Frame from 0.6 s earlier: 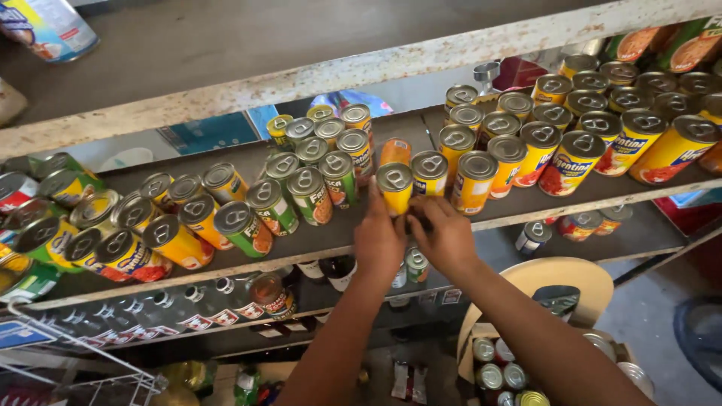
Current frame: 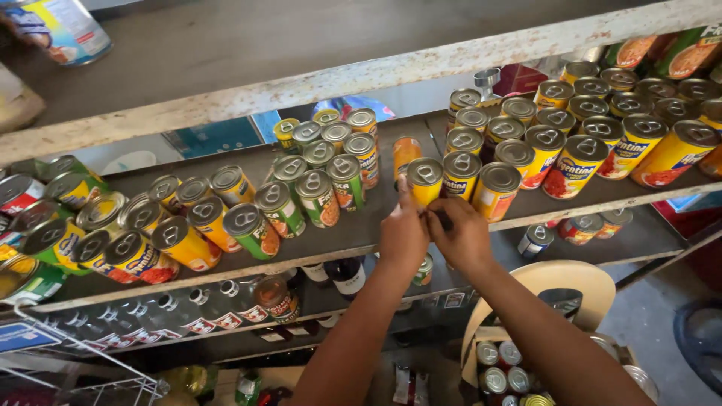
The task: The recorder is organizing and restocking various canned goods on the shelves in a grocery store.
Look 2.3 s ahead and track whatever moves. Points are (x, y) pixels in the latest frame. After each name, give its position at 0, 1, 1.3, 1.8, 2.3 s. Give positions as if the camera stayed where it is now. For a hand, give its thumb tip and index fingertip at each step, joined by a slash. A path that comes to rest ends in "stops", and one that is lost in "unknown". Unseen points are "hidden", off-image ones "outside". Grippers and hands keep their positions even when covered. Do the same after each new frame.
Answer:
yellow-orange can: (495, 191) (482, 196) stops
green-label can: (318, 198) (311, 204) (316, 211) (328, 211) outside
left hand: (424, 214)/(396, 176) (318, 218)/(309, 206) (325, 218)/(307, 214) (341, 229)/(300, 213) (423, 34)/outside
right hand: (429, 215)/(433, 207) (323, 219)/(322, 192) (322, 224)/(326, 191) (344, 247)/(346, 195) (378, 112)/outside

